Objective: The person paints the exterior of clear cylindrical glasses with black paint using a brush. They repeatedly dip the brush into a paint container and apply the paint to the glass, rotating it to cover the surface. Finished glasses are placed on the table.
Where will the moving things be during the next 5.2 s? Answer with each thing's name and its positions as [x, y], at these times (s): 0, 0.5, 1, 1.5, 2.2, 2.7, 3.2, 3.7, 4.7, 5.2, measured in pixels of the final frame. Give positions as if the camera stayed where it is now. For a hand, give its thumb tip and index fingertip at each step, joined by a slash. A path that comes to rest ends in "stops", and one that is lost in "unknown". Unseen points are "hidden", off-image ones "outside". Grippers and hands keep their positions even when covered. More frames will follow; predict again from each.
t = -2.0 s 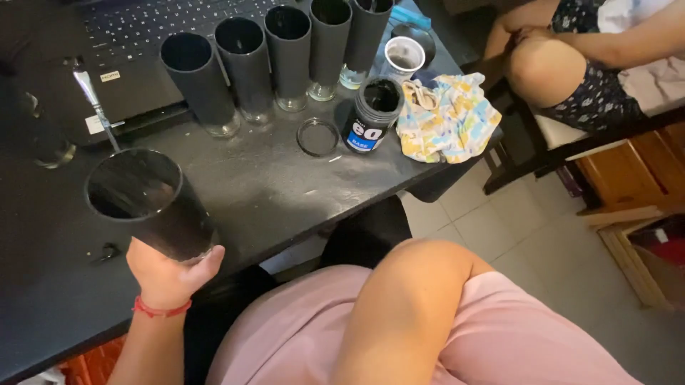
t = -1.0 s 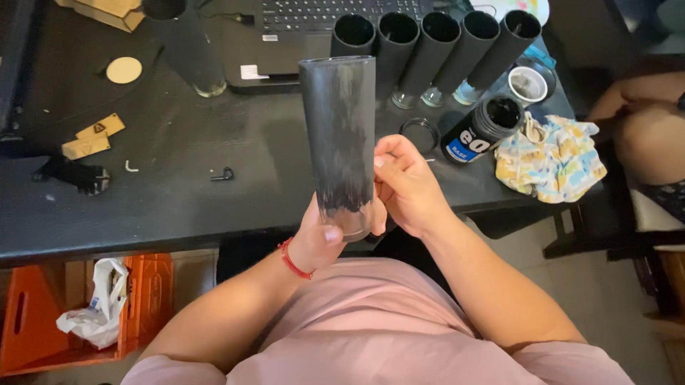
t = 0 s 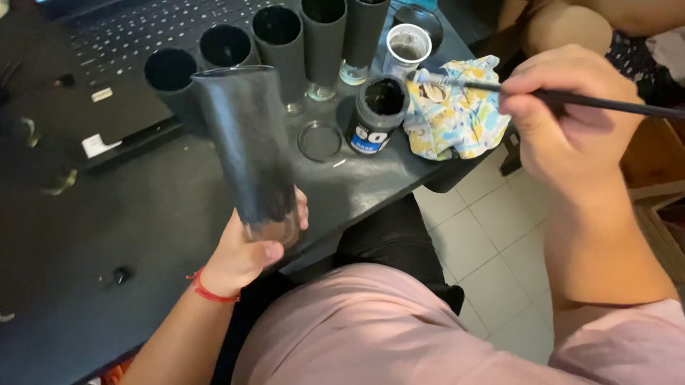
tall glass partly painted black: [253, 158] [289, 189] hidden hidden [299, 143] [281, 134] [287, 137] [288, 142] [292, 154] [281, 150]
black-handled paintbrush: [546, 96] [446, 75] [407, 71] [409, 79] [496, 95] [392, 157] [392, 143] [383, 223] [413, 188] [453, 159]
left hand: [282, 247]/[299, 202] [298, 232]/[293, 196] unknown
right hand: [509, 95]/[512, 85] [415, 79]/[421, 78] [381, 75]/[385, 70] [382, 89]/[395, 87] [551, 81]/[548, 95] [394, 173]/[418, 151] [396, 161]/[414, 152] [407, 225]/[394, 213] [421, 201]/[417, 182] [468, 223]/[444, 181]

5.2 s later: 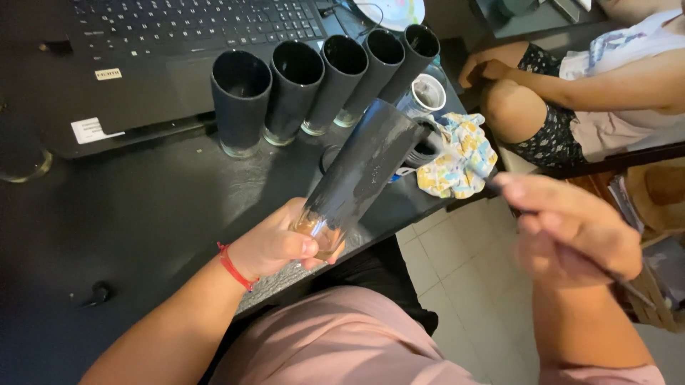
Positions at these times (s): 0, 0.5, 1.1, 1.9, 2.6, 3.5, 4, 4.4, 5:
tall glass partly painted black: [358, 179] [358, 184] [358, 176] [358, 163] [358, 156] [361, 161] [366, 170] [343, 162] [352, 172]
black-handled paintbrush: [530, 212] [482, 257] [445, 282] [450, 283] [457, 250] [472, 249] [579, 153] [477, 134] [462, 127]
left hand: [319, 252]/[330, 252] [332, 251]/[327, 240] [325, 244]/[312, 257] [333, 238]/[332, 224] [341, 232]/[329, 216] [340, 235]/[332, 220] [336, 247]/[345, 198] [334, 241]/[342, 200] [339, 252]/[352, 219]
right hand: [536, 267]/[525, 230] [507, 260]/[486, 250] [481, 318]/[453, 289] [484, 298]/[446, 272] [445, 269]/[454, 252] [484, 263]/[471, 249] [602, 160]/[591, 160] [454, 136]/[469, 141] [444, 127]/[463, 133]

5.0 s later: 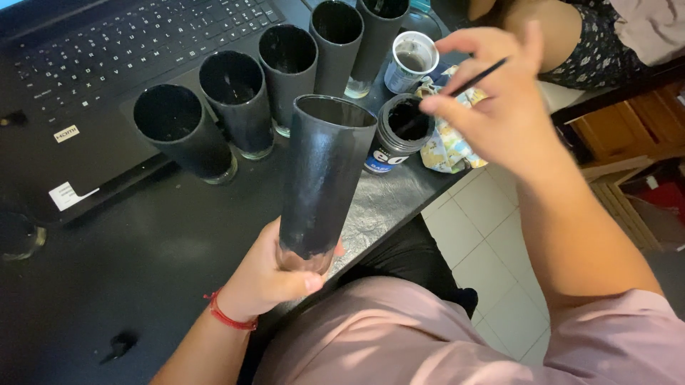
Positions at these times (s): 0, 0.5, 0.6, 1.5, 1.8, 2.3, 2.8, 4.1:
tall glass partly painted black: [322, 184] [320, 187] [323, 182] [319, 192] [333, 188] [330, 203] [337, 207] [326, 192]
black-handled paintbrush: [447, 97] [572, 113] [569, 149] [484, 249] [508, 229] [500, 272] [526, 264] [461, 306]
left hand: [322, 280]/[334, 236] [304, 272]/[342, 250] [300, 267]/[338, 252] [288, 294]/[319, 276] [301, 280]/[312, 286] [294, 297]/[329, 275] [309, 301]/[303, 286] [298, 282]/[308, 274]
right hand: [425, 102]/[450, 105] [646, 103]/[635, 108] [628, 148]/[625, 148] [478, 264]/[492, 248] [509, 247]/[519, 224] [522, 269]/[498, 257] [535, 262]/[515, 248] [468, 315]/[454, 310]

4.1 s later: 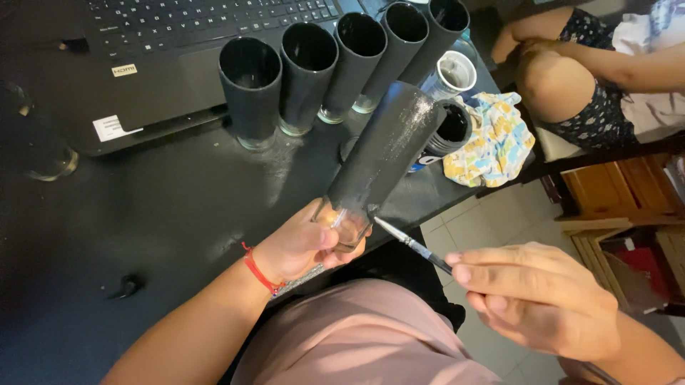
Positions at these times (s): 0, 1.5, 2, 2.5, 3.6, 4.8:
tall glass partly painted black: [379, 165] [378, 153] [374, 150] [382, 169] [364, 159] [369, 160]
black-handled paintbrush: [487, 290] [493, 257] [497, 263] [508, 291] [494, 113] [567, 186]
left hand: [343, 240]/[341, 242] [356, 236]/[354, 223] [351, 236]/[338, 231] [333, 240]/[363, 244] [354, 242]/[371, 227] [346, 251]/[369, 236]
right hand: [491, 300]/[481, 292] [479, 277]/[476, 264] [485, 281]/[484, 273] [506, 288]/[493, 276] [463, 117]/[484, 115] [618, 207]/[614, 189]

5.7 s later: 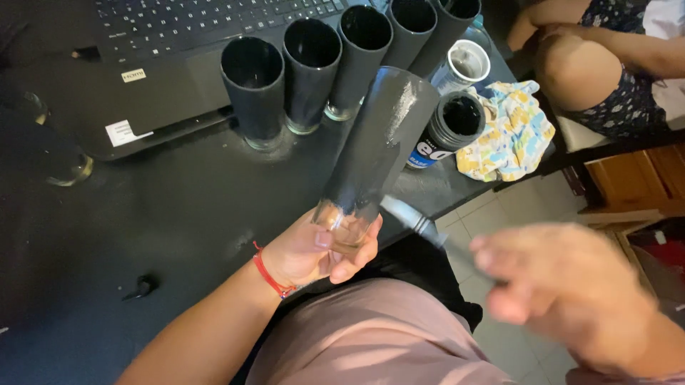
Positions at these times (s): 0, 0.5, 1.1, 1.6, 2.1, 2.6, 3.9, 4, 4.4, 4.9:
tall glass partly painted black: [376, 160] [381, 170] [386, 185] [386, 184] [386, 183] [384, 170] [386, 178] [385, 180] [377, 164] [379, 161]
black-handled paintbrush: [503, 286] [575, 209] [626, 235] [566, 280] [608, 246] [570, 249] [601, 197] [571, 265] [514, 287] [518, 292]
left hand: [335, 243]/[379, 233] [337, 252]/[372, 251] [342, 266]/[375, 257] [334, 264]/[373, 259] [334, 262]/[371, 257] [339, 253]/[369, 251] [343, 265]/[363, 259] [344, 266]/[358, 266] [338, 247]/[364, 249] [342, 247]/[354, 257]
right hand: [512, 300]/[512, 282] [569, 232]/[572, 197] [641, 278]/[638, 240] [563, 288]/[602, 280] [680, 276]/[650, 262] [589, 257]/[588, 236] [593, 206]/[559, 195] [582, 254]/[541, 228] [524, 296]/[513, 274] [509, 298]/[496, 285]

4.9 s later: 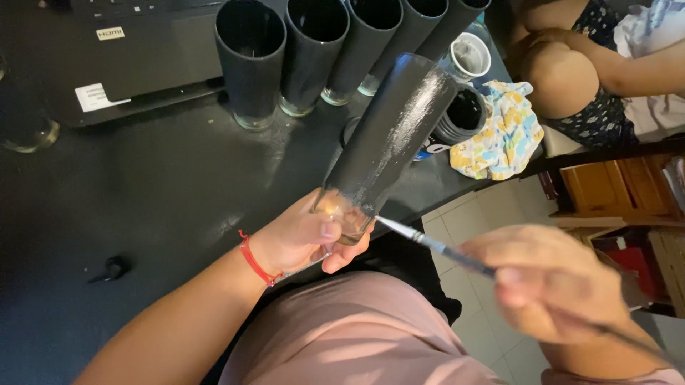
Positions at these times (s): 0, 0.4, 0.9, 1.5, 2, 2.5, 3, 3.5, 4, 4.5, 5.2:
tall glass partly painted black: [385, 148] [381, 145] [392, 152] [389, 148] [412, 171] [389, 167] [387, 190] [386, 157] [371, 152] [361, 140] [370, 148]
black-handled paintbrush: [519, 289] [514, 253] [490, 293] [500, 284] [622, 138] [587, 128] [502, 100] [545, 79] [608, 172] [564, 204] [500, 267]
left hand: [342, 235]/[351, 246] [343, 235]/[352, 242] [346, 247]/[334, 256] [346, 242]/[339, 257] [367, 260]/[382, 233] [376, 260]/[385, 245] [352, 273]/[381, 241] [360, 247]/[379, 217] [304, 219]/[364, 229] [292, 209]/[347, 237] [304, 224]/[353, 240]
right hand: [509, 294]/[498, 281] [521, 267]/[517, 247] [506, 290]/[515, 285] [506, 290]/[505, 272] [681, 164]/[632, 147] [542, 120]/[557, 125] [466, 101]/[485, 105] [534, 66]/[542, 88] outside/[670, 188] [574, 232]/[583, 196] [524, 260]/[496, 230]

